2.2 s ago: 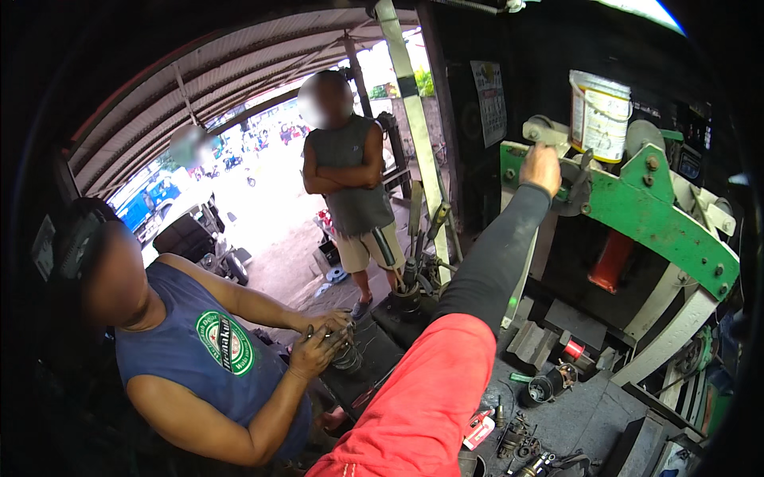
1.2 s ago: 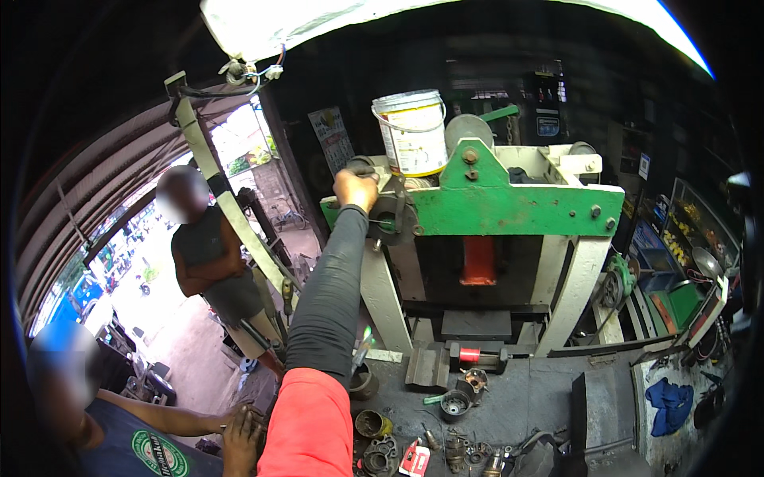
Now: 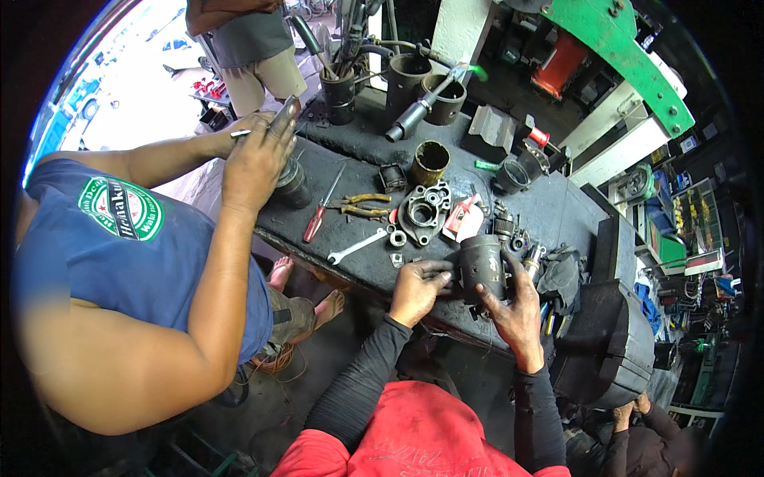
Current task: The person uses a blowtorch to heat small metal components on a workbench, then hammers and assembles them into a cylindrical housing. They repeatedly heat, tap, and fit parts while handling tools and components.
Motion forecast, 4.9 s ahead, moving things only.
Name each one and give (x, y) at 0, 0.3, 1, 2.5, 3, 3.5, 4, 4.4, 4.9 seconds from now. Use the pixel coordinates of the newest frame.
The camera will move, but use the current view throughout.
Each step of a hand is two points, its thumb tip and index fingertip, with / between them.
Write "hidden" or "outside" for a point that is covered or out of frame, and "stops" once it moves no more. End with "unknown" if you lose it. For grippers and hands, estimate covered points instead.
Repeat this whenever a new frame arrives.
large soldering iron: (426, 104) (426, 104) (426, 104) (426, 104) (426, 104) (426, 104) (426, 104) (426, 104) (402, 115)
left hand: (448, 274)/(451, 265) (451, 280)/(451, 272) (438, 262)/(433, 253) (493, 239)/(453, 219) (424, 272)/(422, 280) (455, 307)/(455, 306) (441, 313)/(442, 311) (400, 309)/(398, 304) (387, 142)/(374, 136)
right hand: (481, 288)/(507, 252) (478, 288)/(504, 252) (504, 277)/(504, 261) (482, 318)/(496, 292) (508, 367)/(512, 356) (526, 344)/(530, 334) (558, 291)/(566, 294) (554, 283)/(571, 274) (552, 289)/(565, 280)

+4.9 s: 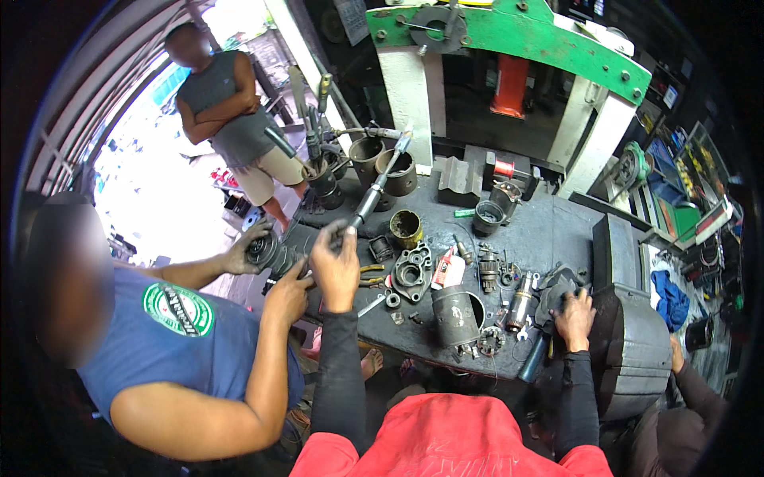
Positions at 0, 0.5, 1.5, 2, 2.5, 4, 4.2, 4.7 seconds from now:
large soldering iron: (376, 191) (390, 181) (464, 186) (477, 178) (606, 238) (556, 388) (539, 401) (545, 384)
dark grey rag: (557, 296) (504, 240) (473, 241) (500, 203) (629, 237) (523, 436) (509, 448) (563, 413)
yellow flux can: (406, 229) (406, 229) (412, 237) (438, 235) (532, 239) stops
left hand: (352, 229)/(344, 225) (370, 207)/(378, 209) (419, 253)/(406, 225) (447, 252)/(433, 219) (532, 261)/(529, 228) (402, 332)/(396, 315) (450, 416)/(465, 389) (434, 377)/(429, 367)
right hand: (558, 309)/(571, 296) (514, 242)/(514, 231) (456, 217)/(459, 208) (490, 206)/(502, 191) (637, 257)/(639, 243) (519, 436)/(540, 412) (507, 445)/(517, 429) (567, 425)/(571, 395)

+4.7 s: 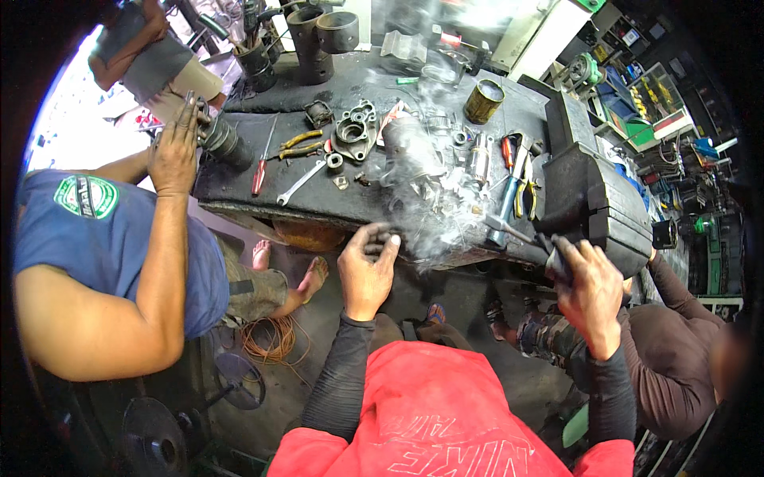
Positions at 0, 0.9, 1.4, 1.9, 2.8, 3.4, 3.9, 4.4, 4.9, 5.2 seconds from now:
large soldering iron: (525, 238) (518, 315) (523, 324) (542, 301) (557, 294) (547, 260) (538, 254) (538, 249) (507, 203) (491, 191)
dark grey rag: (559, 262) (540, 329) (544, 353) (569, 332) (575, 326) (584, 285) (578, 276) (573, 270) (550, 222) (531, 206)
thin solder wire: hidden (458, 232) (455, 239) (483, 241) (503, 220) (481, 230) (477, 228) (474, 225) (416, 209) (412, 201)
left hand: (396, 235)/(387, 226) (355, 235)/(351, 231) (457, 270)/(450, 260) (470, 236)/(471, 227) (491, 219)/(491, 211) (469, 239)/(469, 228) (468, 240)/(469, 230) (466, 235)/(466, 225) (407, 219)/(403, 215) (403, 212)/(395, 202)
right hand: (564, 281)/(563, 240) (541, 341)/(548, 316) (535, 363)/(550, 342) (561, 344)/(575, 316) (572, 343)/(588, 315) (589, 304)/(590, 266) (583, 295)/(584, 254) (586, 289)/(582, 247) (571, 238)/(554, 197) (557, 217)/(535, 181)

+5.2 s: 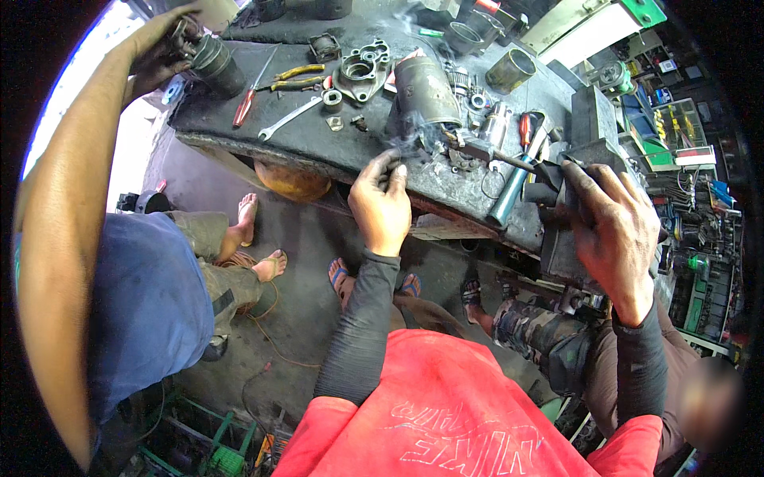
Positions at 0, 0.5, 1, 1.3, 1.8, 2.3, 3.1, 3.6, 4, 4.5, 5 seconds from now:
dark grey rag: (559, 191) (553, 179) (549, 175) (551, 177) (550, 176) (555, 176) (552, 175) (547, 185) (546, 184) stops
thin solder wire: (415, 156) (413, 153) (425, 158) (436, 149) (461, 143) (460, 140) (430, 168) (439, 149) stops
left hand: (401, 168)/(394, 156) (401, 165)/(395, 151) (414, 168)/(407, 160) (432, 165)/(416, 155) (463, 163)/(441, 148) (461, 157)/(445, 148) (424, 177)/(416, 169) (433, 159)/(433, 166) (429, 153)/(431, 160) stops
right hand: (584, 211)/(570, 163) (587, 198)/(564, 153) (585, 197)/(563, 155) (587, 206)/(563, 155) (588, 198)/(560, 147) (585, 196)/(558, 149) (587, 196)/(561, 148) (581, 202)/(561, 156) stops

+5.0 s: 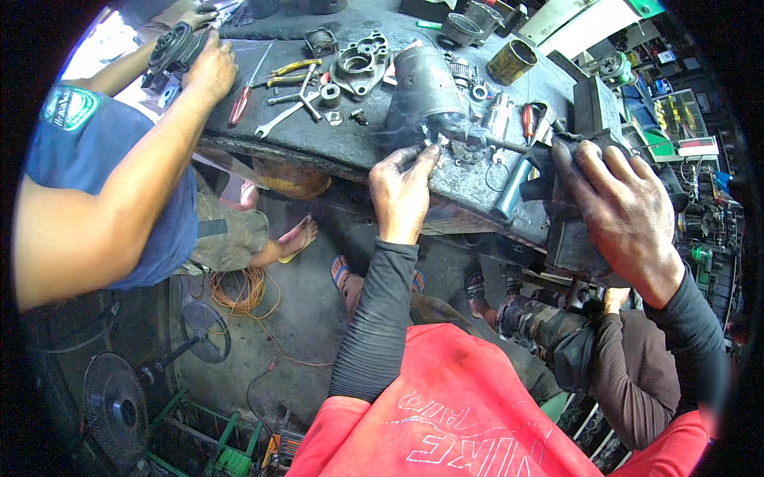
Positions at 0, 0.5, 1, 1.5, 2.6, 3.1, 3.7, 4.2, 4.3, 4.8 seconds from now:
large soldering iron: (509, 145) (509, 147) (507, 146) (507, 147) (509, 149) (521, 154) (557, 170) (553, 235) (562, 234) (564, 222)
dark grey rag: (549, 174) (550, 176) (546, 174) (546, 176) (547, 178) (564, 187) (607, 215) (566, 310) (573, 308) (566, 275)
left hand: (435, 150)/(431, 149) (435, 150)/(430, 150) (438, 150)/(433, 148) (437, 147)/(432, 150) (432, 146)/(427, 148) (444, 162)/(435, 161) (479, 199)/(477, 184) (444, 198)/(451, 177) (468, 189)/(473, 172) (561, 95)/(580, 95)
right hand: (591, 196)/(564, 144) (592, 200)/(562, 145) (591, 201)/(563, 147) (583, 197)/(568, 156) (585, 198)/(565, 150) (595, 209)/(580, 162) (626, 237)/(619, 188) (537, 298)/(544, 278) (532, 300)/(536, 277) (512, 263)/(512, 246)

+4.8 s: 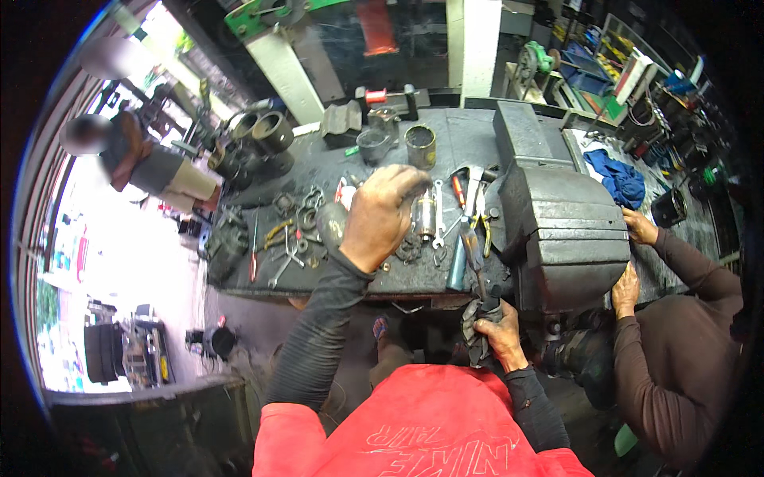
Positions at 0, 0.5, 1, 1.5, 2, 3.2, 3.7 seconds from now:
large soldering iron: (480, 281) (422, 173) (250, 128) (250, 129) (252, 140) stops
dark grey rag: (480, 330) (416, 278) (254, 174) (245, 190) (445, 200) (355, 132) (355, 132)
thin solder wire: hidden hidden hidden hidden hidden (355, 194) (349, 224)
left hand: (409, 191)/(423, 180) (324, 170)/(324, 166) (199, 150)/(198, 144) (210, 112)/(210, 110) (269, 150)/(272, 140) (352, 203)/(362, 204) (343, 226)/(352, 222)
right hand: (476, 325)/(473, 310) (425, 266)/(433, 233) (260, 162)/(267, 159) (257, 164)/(264, 172) (443, 223)/(458, 217) (350, 232)/(346, 208) (351, 225)/(352, 213)

